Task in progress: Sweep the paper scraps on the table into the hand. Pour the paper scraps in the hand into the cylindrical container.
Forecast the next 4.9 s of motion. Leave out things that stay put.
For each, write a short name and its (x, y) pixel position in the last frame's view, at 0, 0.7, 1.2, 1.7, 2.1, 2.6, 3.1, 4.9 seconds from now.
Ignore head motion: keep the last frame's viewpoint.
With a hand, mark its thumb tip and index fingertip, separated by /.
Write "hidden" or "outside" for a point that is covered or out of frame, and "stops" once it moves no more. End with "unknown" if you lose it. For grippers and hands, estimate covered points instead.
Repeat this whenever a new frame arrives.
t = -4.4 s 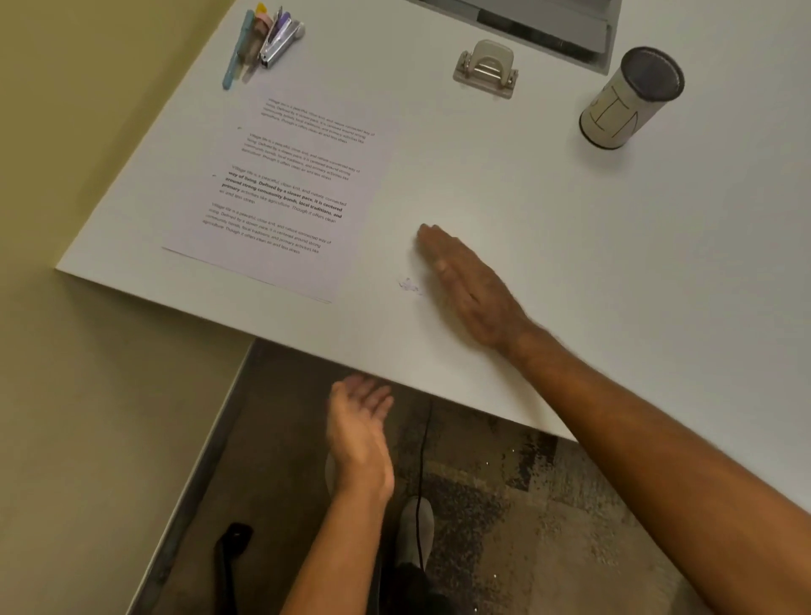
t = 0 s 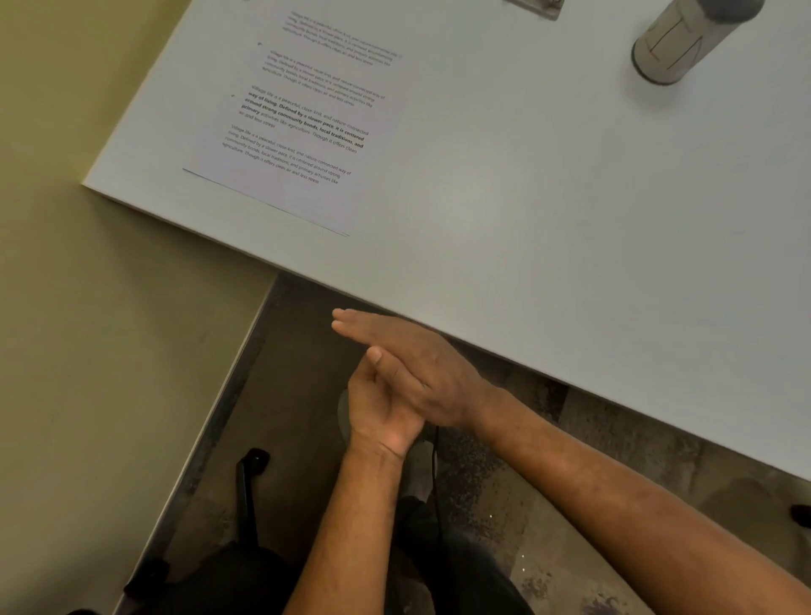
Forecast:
small white paper scraps: hidden hidden (585, 47) outside outside hidden hidden hidden
right hand: (371, 345)/(342, 320) (527, 165)/(511, 152) (672, 65)/(715, 57) (672, 21)/(755, 11) (683, 8)/outside outside/(734, 8) (691, 10)/(727, 14) outside/(730, 9)

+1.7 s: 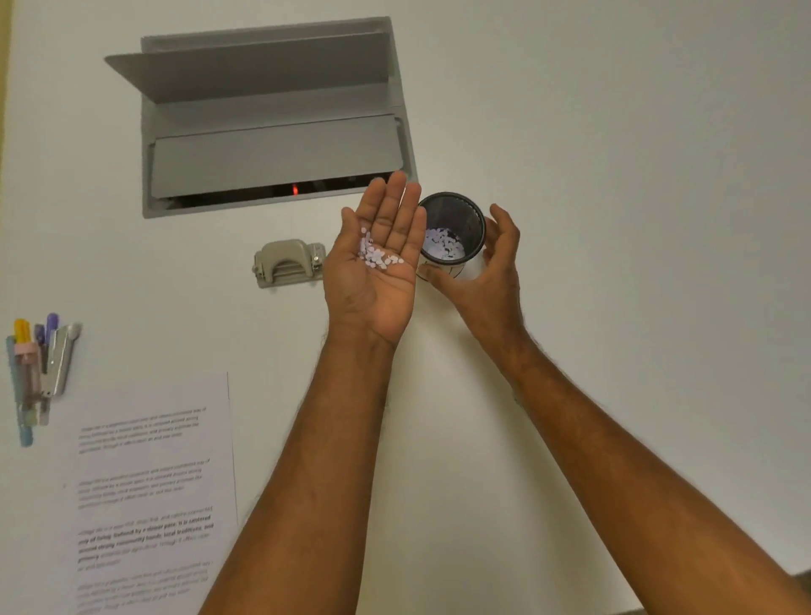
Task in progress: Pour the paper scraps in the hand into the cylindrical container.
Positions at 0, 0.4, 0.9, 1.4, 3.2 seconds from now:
small white paper scraps: (376, 254) (411, 209) hidden hidden hidden
left hand: (358, 207)/(394, 185) (400, 163)/(449, 167) (456, 178)/(485, 199) (455, 169)/(472, 178) (480, 206)/(474, 190)
right hand: (421, 269)/(487, 213) (422, 260)/(470, 211) (438, 251)/(469, 218) (430, 260)/(467, 219) (443, 240)/(466, 216)

